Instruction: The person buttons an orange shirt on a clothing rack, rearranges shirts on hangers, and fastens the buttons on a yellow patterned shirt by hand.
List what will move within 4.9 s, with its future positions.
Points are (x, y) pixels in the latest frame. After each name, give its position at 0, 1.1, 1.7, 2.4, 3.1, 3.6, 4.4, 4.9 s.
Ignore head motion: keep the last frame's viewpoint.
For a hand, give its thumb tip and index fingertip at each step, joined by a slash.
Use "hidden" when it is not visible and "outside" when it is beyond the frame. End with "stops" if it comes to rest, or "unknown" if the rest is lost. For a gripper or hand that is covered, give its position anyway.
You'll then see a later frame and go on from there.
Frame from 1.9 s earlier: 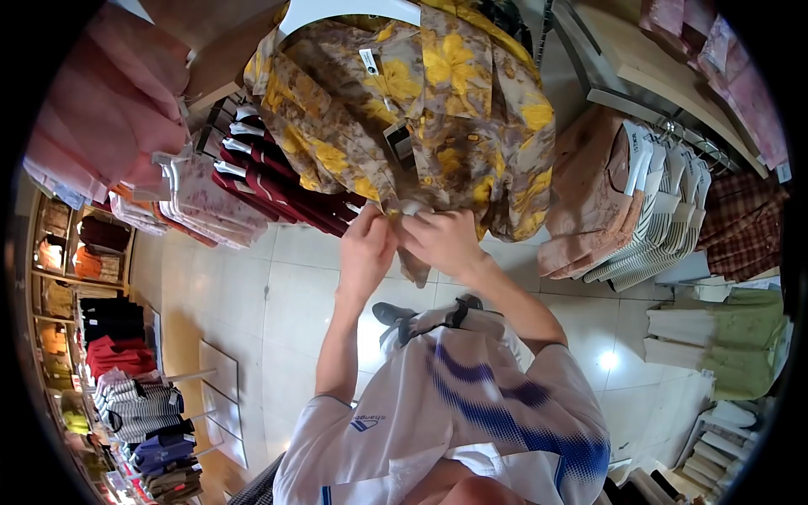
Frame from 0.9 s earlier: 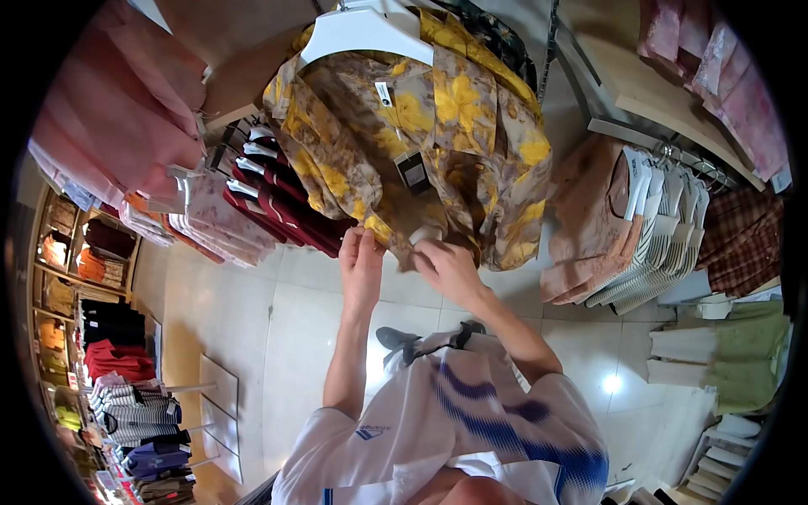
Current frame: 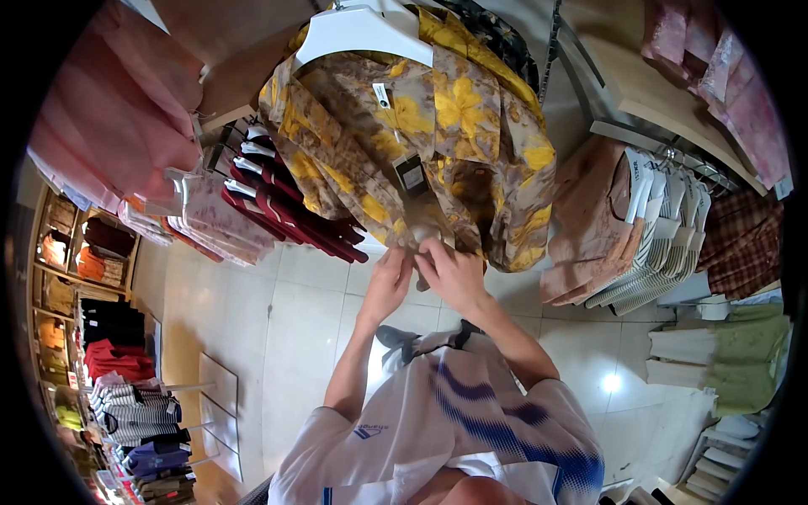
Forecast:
brown and yellow floral shirt on white hanger: (414, 154) (414, 154) (417, 157) (413, 155) (389, 165) (406, 157) (444, 297) (489, 307)
left hand: (408, 262)/(405, 261) (412, 268)/(406, 268) (411, 267)/(414, 267) (415, 270)/(412, 265) (270, 109)/(249, 100) (286, 76)/(275, 58) (365, 277)/(367, 265) (433, 275)/(440, 262)
right hand: (422, 256)/(428, 249) (425, 267)/(432, 264) (425, 281)/(425, 274) (433, 282)/(431, 270) (503, 130)/(515, 75) (523, 104)/(523, 65) (529, 298)/(526, 274) (562, 314)/(563, 296)

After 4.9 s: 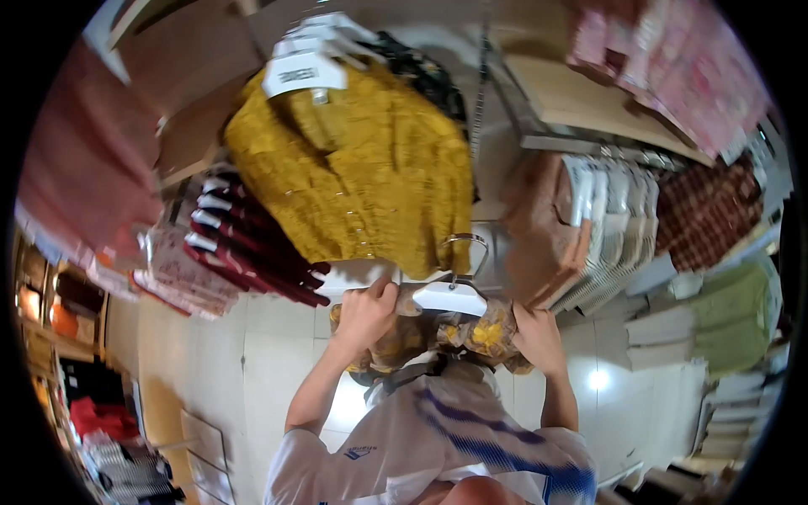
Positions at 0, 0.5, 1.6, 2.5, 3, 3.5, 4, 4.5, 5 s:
brown and yellow floral shirt on white hanger: (442, 328) (523, 327) (535, 239) (528, 243) (524, 243) (528, 251) (504, 241) stops
left hand: (386, 307)/(390, 293) (479, 271)/(487, 256) (420, 289)/(417, 283) (398, 317)/(396, 314) (394, 321)/(393, 319) (393, 324)/(387, 324) (387, 324)/(383, 323) (369, 272)/(359, 273) (333, 199)/(320, 192)
right hand: (517, 324)/(514, 307) (581, 360)/(585, 342) (561, 242)/(572, 232) (553, 248)/(573, 237) (546, 263)/(564, 255) (539, 317)/(545, 312) (443, 276)/(442, 256) (343, 187)/(334, 162) (327, 184)/(334, 184)

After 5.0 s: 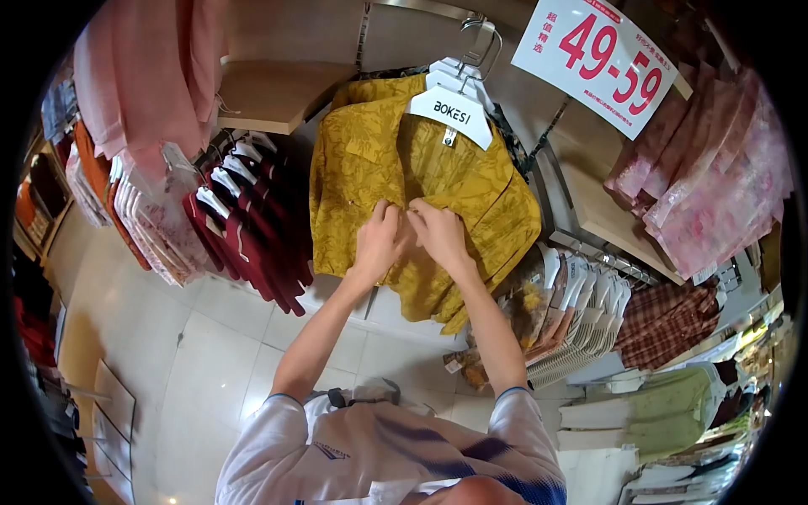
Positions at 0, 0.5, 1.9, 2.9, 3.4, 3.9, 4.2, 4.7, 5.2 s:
left hand: (405, 225)/(397, 214) (389, 222)/(385, 217) (394, 212)/(387, 217) (386, 223)/(393, 207) (393, 224)/(392, 214) (392, 221)/(396, 212) (393, 221)/(382, 215) (391, 218)/(380, 215) (396, 213)/(380, 213)
right hand: (412, 211)/(414, 213) (401, 213)/(408, 216) (409, 217)/(409, 213) (405, 218)/(407, 218) (413, 213)/(413, 214) (408, 205)/(408, 207) stops

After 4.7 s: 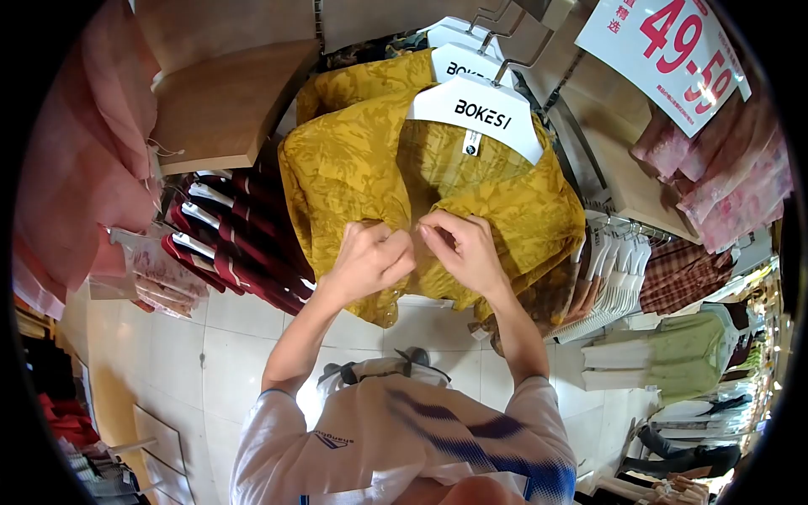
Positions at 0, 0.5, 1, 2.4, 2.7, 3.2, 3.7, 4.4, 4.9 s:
left hand: (410, 251)/(395, 251) (415, 244)/(396, 251) (399, 233)/(393, 226) (379, 214)/(399, 195) (383, 214)/(383, 202) (400, 198)/(380, 192) (397, 195)/(384, 188) (394, 197)/(381, 186) (403, 287)/(395, 273)
right hand: (425, 228)/(425, 226) (425, 236)/(427, 231) (431, 229)/(435, 223) (409, 228)/(410, 238) (403, 234)/(412, 240) (401, 236)/(417, 240) (390, 233)/(411, 243) (404, 256)/(411, 245) (404, 267)/(417, 265)

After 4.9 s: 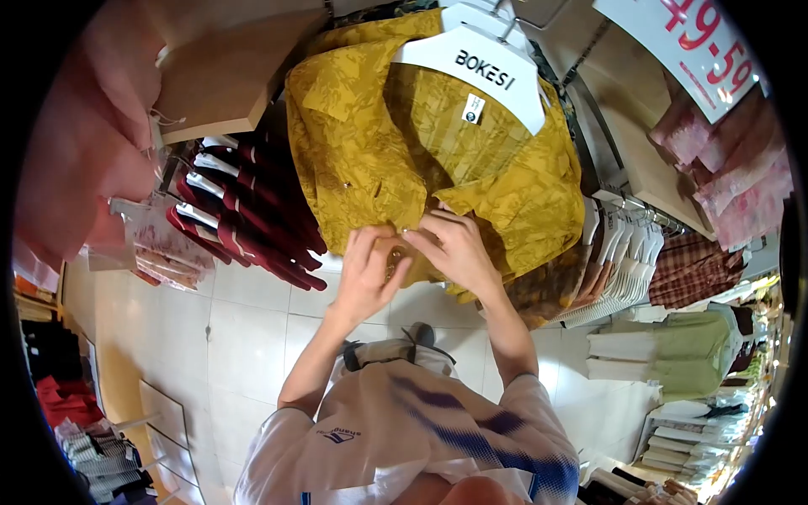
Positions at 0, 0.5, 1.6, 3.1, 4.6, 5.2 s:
mustard yellow patterned shirt on white hanger: (432, 167) (422, 172) (430, 167) (428, 172) (432, 173) (432, 184)
left hand: (406, 257)/(396, 241) (400, 259)/(399, 239) (391, 247)/(392, 241) (385, 266)/(381, 257) (377, 257)/(371, 251) (352, 240)/(355, 244)
right hand: (407, 236)/(421, 234) (416, 247)/(418, 240) (410, 240)/(413, 235) (395, 255)/(401, 252) (395, 256)/(404, 258) (399, 265)/(406, 260)

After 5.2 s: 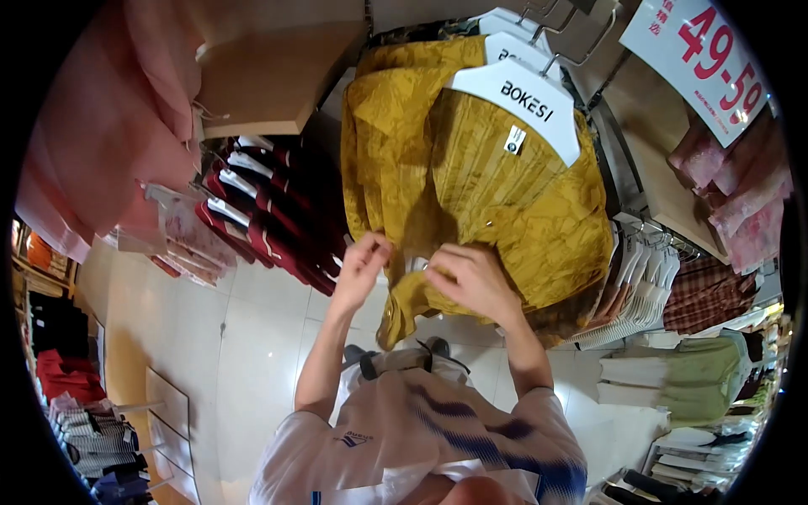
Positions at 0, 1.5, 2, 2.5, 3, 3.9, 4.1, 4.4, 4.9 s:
left hand: (387, 247)/(389, 251) (405, 275)/(401, 273) (407, 279)/(402, 271) (404, 278)/(404, 275) (408, 275)/(404, 275) (390, 237)/(390, 242) (379, 233)/(382, 236) (382, 234)/(387, 236) (397, 241)/(398, 240)
right hand: (432, 273)/(439, 269) (419, 269)/(423, 260) (421, 271)/(426, 267) (424, 277)/(423, 275) (426, 282)/(426, 281) (414, 281)/(423, 267) (421, 268)/(431, 262) (404, 276)/(412, 262) (405, 272)/(410, 268)

